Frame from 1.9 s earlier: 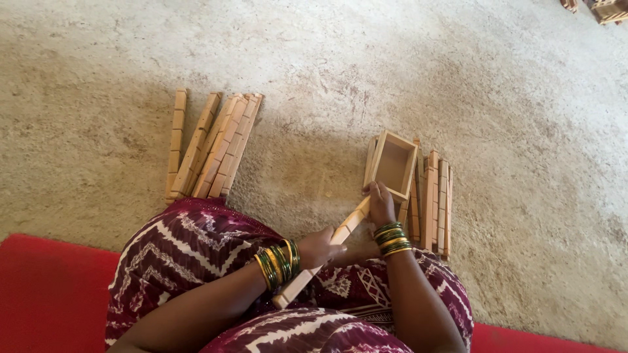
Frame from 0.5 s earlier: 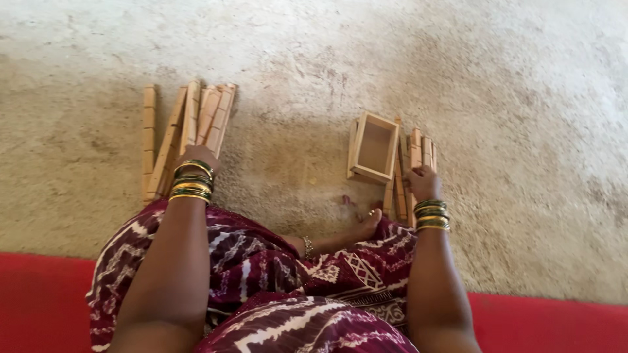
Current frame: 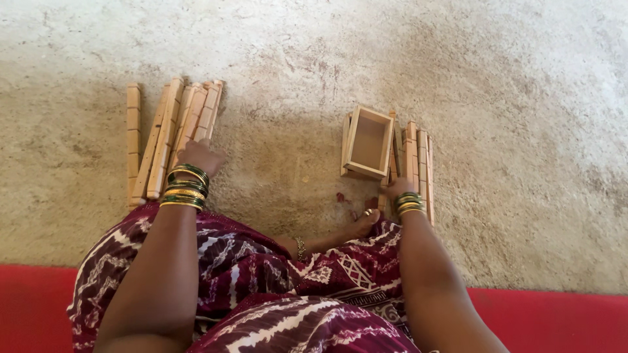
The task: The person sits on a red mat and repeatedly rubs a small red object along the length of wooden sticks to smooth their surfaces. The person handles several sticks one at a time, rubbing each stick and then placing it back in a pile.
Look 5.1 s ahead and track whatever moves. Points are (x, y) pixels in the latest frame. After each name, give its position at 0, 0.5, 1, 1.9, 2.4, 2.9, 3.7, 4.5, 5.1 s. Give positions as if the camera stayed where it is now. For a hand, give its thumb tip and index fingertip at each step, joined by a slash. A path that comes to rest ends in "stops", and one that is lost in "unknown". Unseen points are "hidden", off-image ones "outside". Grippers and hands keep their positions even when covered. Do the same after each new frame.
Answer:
tan grooved wooden stick: (396, 157) (400, 154) (258, 149) (246, 160) (251, 169) (246, 167) (242, 148) (246, 152) (274, 181)
left hand: (223, 153)/(206, 142) (230, 156)/(218, 142) (226, 114)/(236, 119) (229, 123)/(233, 143) (227, 118)/(226, 143) (204, 112)/(213, 135) (244, 130)/(249, 150) (248, 138)/(259, 151) (268, 151)/(282, 173)
right hand: (373, 188)/(384, 188) (400, 168)/(404, 174) (318, 180)/(323, 179) (266, 213)/(273, 211) (283, 221)/(293, 217) (287, 223)/(292, 215) (273, 214)/(275, 207) (276, 211)/(283, 206) (310, 171)/(304, 170)

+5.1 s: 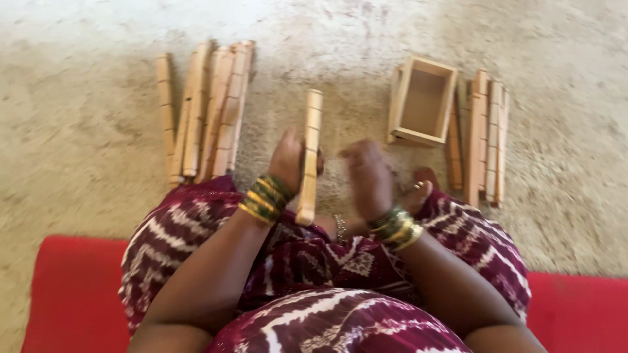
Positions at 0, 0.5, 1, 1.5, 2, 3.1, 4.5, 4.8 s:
tan grooved wooden stick: (310, 157) (323, 205) (343, 192) (406, 161) (405, 134) (188, 112) stops
pinkish grooved wooden stick: (477, 138) (477, 138) (477, 138) (477, 138) (477, 138) (482, 132) (517, 65) (338, 94)
left hand: (301, 125)/(319, 148) (337, 150)/(363, 184) (361, 190)/(363, 198) (360, 206)/(348, 193) (357, 184)/(352, 177) (248, 126)/(223, 109) (301, 132)/(291, 110) (273, 78)/(291, 75)
right hand: (350, 148)/(343, 148) (375, 129)/(370, 137) (422, 100)/(408, 116) (518, 105)/(481, 117) (478, 104)/(448, 107) (467, 145)/(479, 144) (488, 107)/(502, 107) (380, 134)/(388, 133)

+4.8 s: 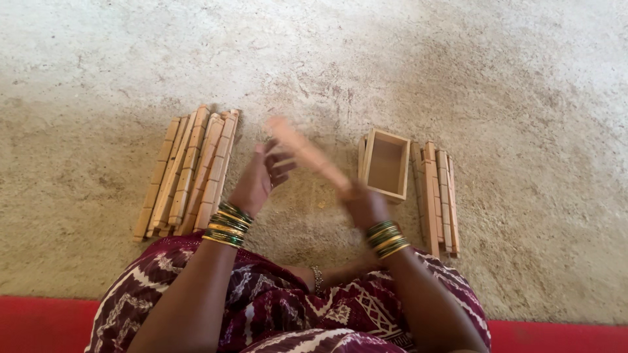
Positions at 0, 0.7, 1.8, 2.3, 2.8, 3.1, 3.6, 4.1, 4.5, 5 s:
pinkish grooved wooden stick: (314, 160) (264, 189) (238, 183) (237, 183) (237, 214) (237, 187) (234, 183) (232, 175) (229, 177) (223, 185)
left hand: (262, 146)/(276, 144) (249, 161)/(257, 169) (223, 138)/(221, 158) (215, 134)/(225, 147) (198, 161)/(210, 184) (199, 141)/(236, 150) (244, 144)/(254, 156) (254, 150)/(252, 174) (257, 158)/(251, 176) (222, 146)/(232, 165)
right hand: (350, 194)/(357, 194) (282, 205)/(286, 196) (275, 216)/(281, 205) (272, 221)/(279, 208) (300, 270)/(303, 267) (308, 221)/(312, 216) (297, 230)/(305, 230) (293, 242)/(306, 246) (295, 241)/(304, 251) (323, 203)/(312, 211)

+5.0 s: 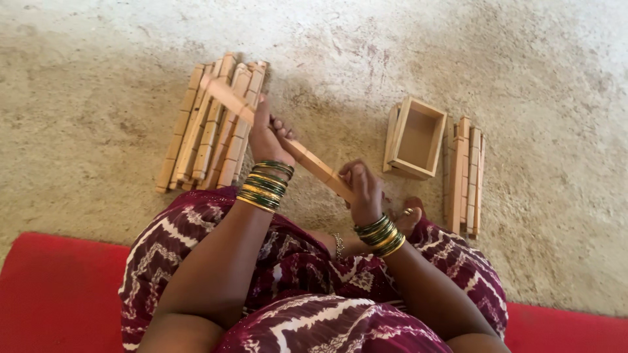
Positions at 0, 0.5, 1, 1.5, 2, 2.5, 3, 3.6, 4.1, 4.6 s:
pinkish grooved wooden stick: (283, 140) (290, 122) (296, 131) (323, 178) (328, 187) (330, 209) (364, 195) (395, 188) (347, 162) (216, 103)
left hand: (261, 98)/(269, 121) (303, 114)/(300, 136) (285, 110)/(301, 117) (300, 125)/(334, 142) (327, 138)/(349, 158) (357, 177)/(355, 187) (370, 193)/(370, 187) (375, 208)/(367, 213) (332, 178)/(320, 179) (226, 130)/(200, 119)
right hand: (360, 170)/(345, 177) (317, 205)/(326, 206) (314, 187)/(313, 193) (327, 189)/(312, 182) (337, 187)/(326, 164) (381, 146)/(372, 143) (430, 138)/(423, 144) (466, 133)/(458, 149) (427, 139)/(427, 158) (479, 165)/(475, 171)

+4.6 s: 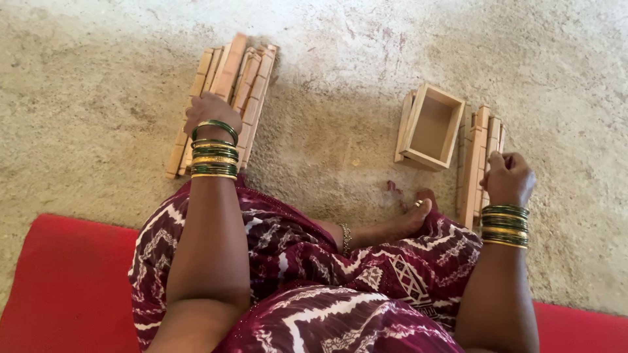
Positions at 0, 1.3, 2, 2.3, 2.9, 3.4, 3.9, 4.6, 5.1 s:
pinkish grooved wooden stick: (222, 88) (230, 113) stops
pale grooved wooden stick: (493, 147) (505, 169) (509, 174) (509, 165) (323, 127) (315, 118) (319, 124) (343, 131) (385, 120)
left hand: (232, 116)/(206, 105) (281, 117)/(267, 103) (297, 127)/(283, 109) (299, 127)/(285, 109) (310, 100)/(314, 106) (273, 82)/(306, 105) (280, 82)/(310, 95) (326, 111)/(332, 114) (367, 148)/(369, 154)
right hand: (497, 156)/(493, 162) (480, 192)/(489, 194) (476, 189)/(489, 196) (499, 182)/(500, 188) (347, 163)/(359, 158) (327, 198)/(329, 200) (327, 193)/(327, 194) (342, 168)/(335, 173) (386, 143)/(386, 138)

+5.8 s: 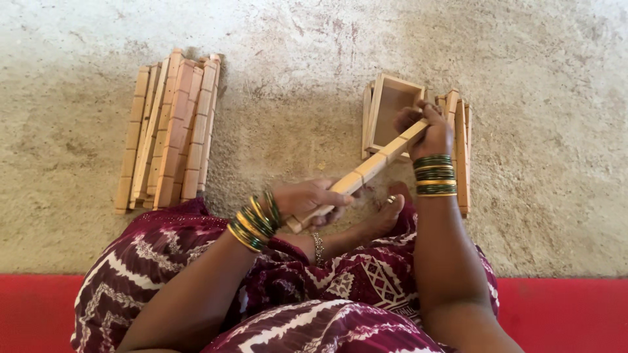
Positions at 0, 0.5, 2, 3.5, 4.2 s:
pale grooved wooden stick: (361, 175) (391, 167) (261, 145) (151, 95) (144, 128)
left hand: (349, 200)/(354, 199) (356, 210)/(363, 219) (237, 99)/(247, 117) (161, 85)/(138, 58) (181, 124)/(140, 115)
right hand: (430, 110)/(423, 107) (487, 94)/(455, 103) (284, 179)/(300, 170) (345, 169)/(340, 182) (362, 187)/(369, 184)

